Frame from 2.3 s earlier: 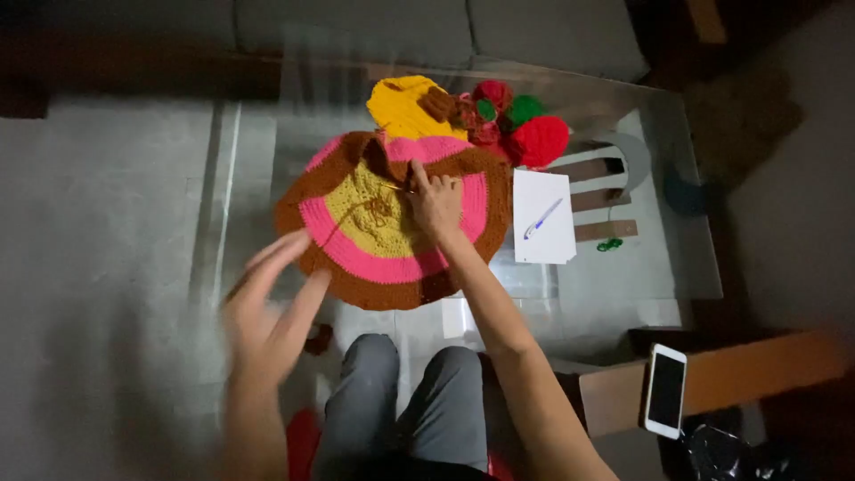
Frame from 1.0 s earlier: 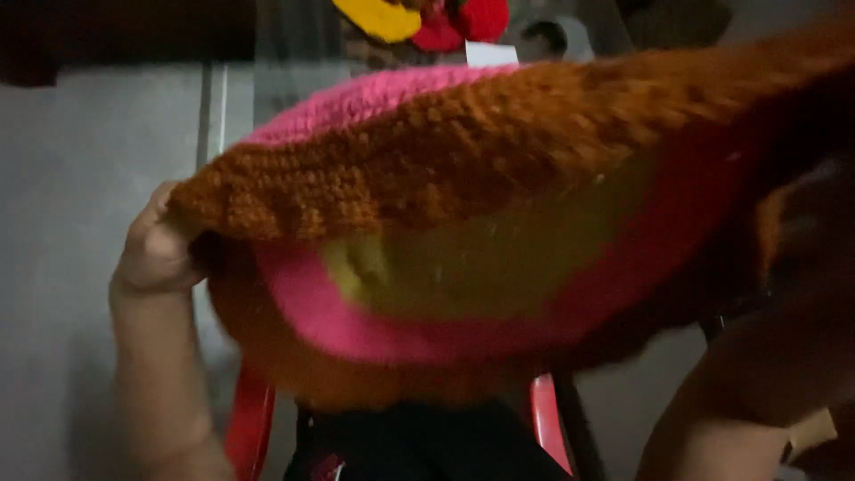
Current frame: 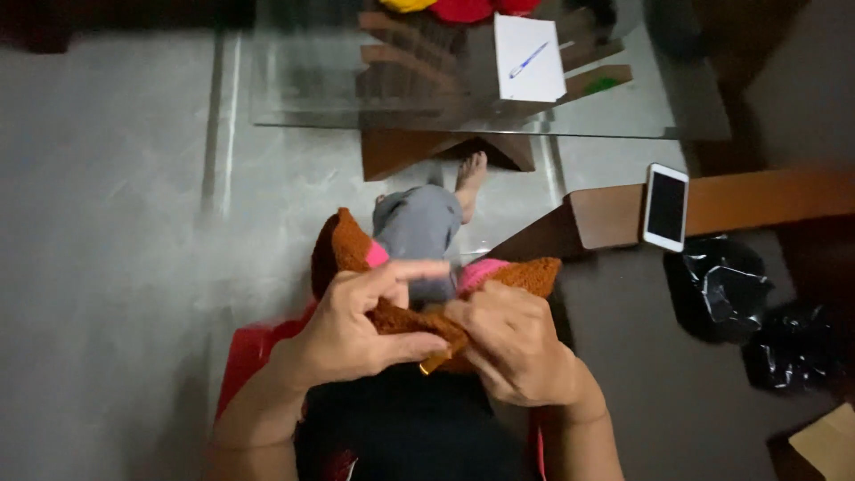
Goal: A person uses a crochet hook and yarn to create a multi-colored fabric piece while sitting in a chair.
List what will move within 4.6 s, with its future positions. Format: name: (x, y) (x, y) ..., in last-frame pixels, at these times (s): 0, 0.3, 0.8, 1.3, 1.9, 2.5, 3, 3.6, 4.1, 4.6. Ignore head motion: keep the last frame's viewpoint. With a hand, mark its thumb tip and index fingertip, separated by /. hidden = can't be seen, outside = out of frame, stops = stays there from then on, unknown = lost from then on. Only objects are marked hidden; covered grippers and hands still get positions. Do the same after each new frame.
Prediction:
brown, pink and yellow crochet piece: (421, 318) (419, 346) (429, 341) (433, 331) (489, 307) (561, 320) (545, 321) (407, 337) (429, 335) (448, 337)
gold crochet hook: (438, 358) (409, 287) (474, 289) (494, 288) (663, 282) hidden hidden (508, 250) (541, 269) (539, 287)
small bundle of brown yarn: (326, 283) (326, 283) (326, 283) (326, 283) (326, 283) (305, 276) (213, 290) (85, 310) (152, 264) (152, 264)
left hand: (444, 348)/(444, 273) (431, 290)/(433, 278) (427, 284)/(429, 278) (429, 269)/(389, 255) (469, 330)/(477, 331) (84, 215)/(101, 197) unknown
right hand: (465, 336)/(448, 323) (437, 291)/(433, 279) (460, 288)/(444, 272) (482, 267)/(468, 255) (677, 335)/(680, 317) (597, 285)/(591, 274) (500, 254)/(490, 249) (486, 248)/(472, 248) (553, 267)/(529, 257) (563, 280)/(533, 284)

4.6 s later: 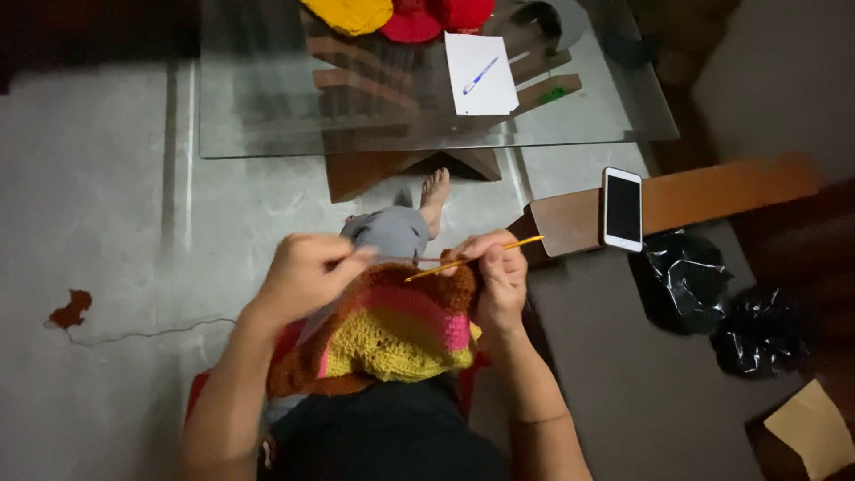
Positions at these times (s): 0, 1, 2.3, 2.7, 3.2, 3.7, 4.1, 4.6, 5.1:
brown, pink and yellow crochet piece: (390, 327) (413, 328) (410, 343) (411, 346) (407, 347) (401, 342) (415, 336) (411, 344) (403, 350)
gold crochet hook: (474, 259) (453, 257) (465, 260) (472, 281) (446, 323) (492, 303) (476, 270) (471, 296) (490, 277)
left hand: (366, 260)/(344, 274) (424, 291)/(363, 207) (414, 318)/(408, 247) (414, 314)/(418, 257) (422, 301)/(410, 241) (412, 307)/(398, 279) (432, 296)/(363, 200) (432, 299)/(364, 206) (414, 316)/(395, 216)
right hand: (496, 248)/(470, 258) (465, 256)/(442, 254) (473, 253)/(460, 257) (458, 279)/(452, 284) (423, 303)/(420, 303) (486, 300)/(465, 305) (465, 267)/(453, 266) (447, 292)/(435, 287) (501, 275)/(476, 276)

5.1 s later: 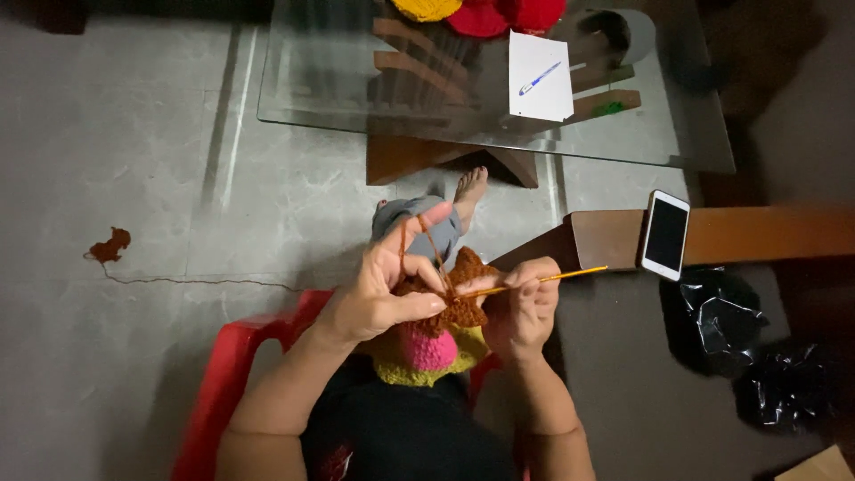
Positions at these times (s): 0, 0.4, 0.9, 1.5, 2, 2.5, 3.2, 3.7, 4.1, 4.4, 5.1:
gold crochet hook: (528, 282) (511, 285) (494, 297) (506, 291) (533, 292) (508, 278) (492, 273) (520, 262) (534, 273) (510, 295) (544, 310)
left hand: (446, 309)/(441, 207) (474, 290)/(436, 204) (466, 282)/(426, 198) (460, 294)/(438, 199) (442, 293)/(464, 218) (471, 286)/(441, 195) (452, 293)/(420, 198) (450, 304)/(440, 218) (452, 306)/(443, 226) (445, 290)/(433, 218) (453, 300)/(449, 242)
right hand: (540, 282)/(513, 279) (484, 280)/(480, 266) (470, 288)/(465, 279) (493, 292)/(481, 279) (535, 293)/(512, 283) (493, 271)/(483, 264) (475, 276)/(468, 266) (526, 256)/(507, 261) (537, 271)/(514, 273) (499, 294)/(487, 295) (540, 318)/(510, 306)

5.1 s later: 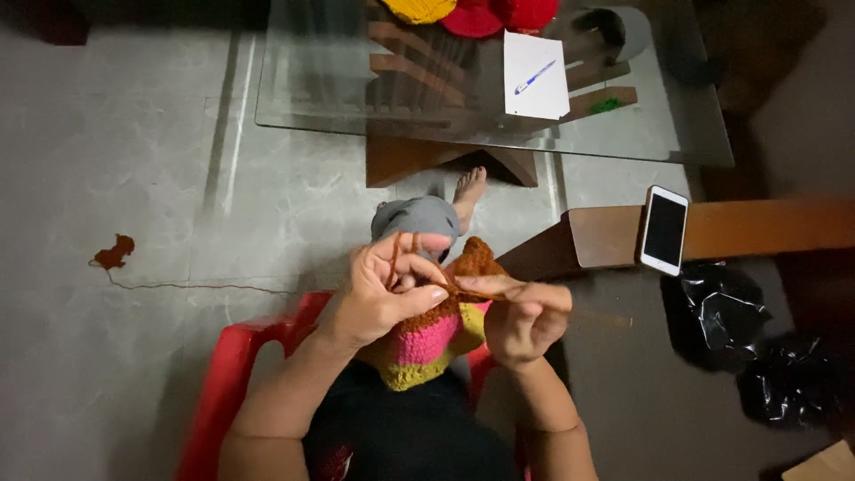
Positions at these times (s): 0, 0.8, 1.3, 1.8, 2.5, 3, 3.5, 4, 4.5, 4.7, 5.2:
brown, pink and yellow crochet piece: (425, 334) (430, 340) (425, 333) (422, 315) (435, 324) (440, 325) (442, 336) (438, 336) (426, 329) (426, 333) (426, 336)
gold crochet hook: (537, 306) (482, 287) (529, 291) (541, 264) (537, 288) (526, 313) (514, 299) (501, 296) (541, 302) (542, 292) (545, 305)
left hand: (448, 297)/(443, 240) (456, 284)/(437, 208) (445, 290)/(451, 239) (388, 253)/(399, 255) (445, 271)/(406, 171) (469, 318)/(463, 211) (481, 283)/(454, 221) (480, 285)/(457, 210) (446, 296)/(459, 239) (441, 303)/(450, 265) (454, 303)/(464, 221)
right hand: (533, 314)/(503, 303) (466, 296)/(462, 280) (526, 297)/(497, 290) (545, 260)/(524, 260) (519, 280)/(504, 277) (516, 303)/(509, 283) (491, 294)/(483, 273) (483, 285)/(477, 269) (530, 300)/(502, 286) (545, 297)/(517, 288) (539, 306)/(515, 295)

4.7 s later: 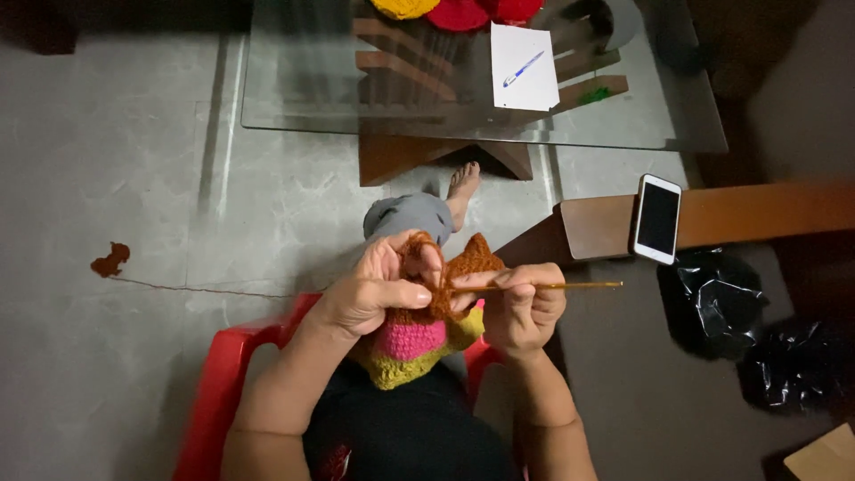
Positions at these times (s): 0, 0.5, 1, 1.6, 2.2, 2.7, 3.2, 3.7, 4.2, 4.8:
brown, pink and yellow crochet piece: (417, 331) (416, 334) (428, 332) (426, 321) (435, 333) (431, 330) (425, 329) (416, 326) (414, 331) (425, 329)
gold crochet hook: (532, 286) (535, 299) (518, 273) (541, 270) (491, 287) (491, 267) (495, 288) (517, 309) (526, 324) (499, 262)
left hand: (431, 301)/(439, 262) (443, 300)/(452, 218) (463, 292)/(411, 187) (415, 258)/(410, 274) (465, 281)/(417, 209) (464, 284)/(423, 202) (452, 286)/(435, 213) (428, 289)/(430, 235) (438, 304)/(444, 256) (465, 283)/(444, 244)
right hand: (534, 291)/(506, 283) (529, 301)/(506, 290) (516, 272)/(492, 267) (550, 271)/(522, 268) (471, 284)/(469, 267) (473, 268)/(471, 259) (465, 290)/(465, 278) (492, 303)/(482, 292) (502, 311)/(492, 321) (495, 255)/(478, 258)

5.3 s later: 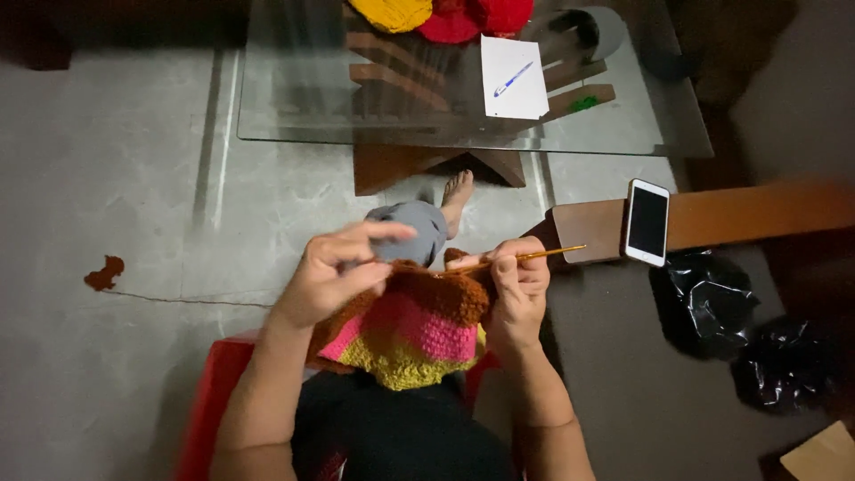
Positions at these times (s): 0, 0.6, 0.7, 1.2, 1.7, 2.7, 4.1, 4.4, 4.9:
gold crochet hook: (514, 259) (473, 273) (479, 271) (496, 255) (478, 298) (515, 271) (512, 275) (468, 290) (510, 290)
left hand: (389, 257)/(377, 272) (436, 284)/(413, 208) (439, 291)/(414, 204) (428, 286)/(421, 225) (444, 282)/(435, 228) (397, 244)/(395, 255) (432, 290)/(423, 224) (442, 285)/(420, 213) (406, 292)/(432, 230)
right hand: (505, 252)/(494, 257) (456, 267)/(453, 262) (470, 268)/(464, 261) (503, 244)/(492, 250) (445, 286)/(447, 279) (509, 266)/(495, 270) (513, 276)/(496, 275) (450, 287)/(443, 272) (502, 288)/(486, 280)

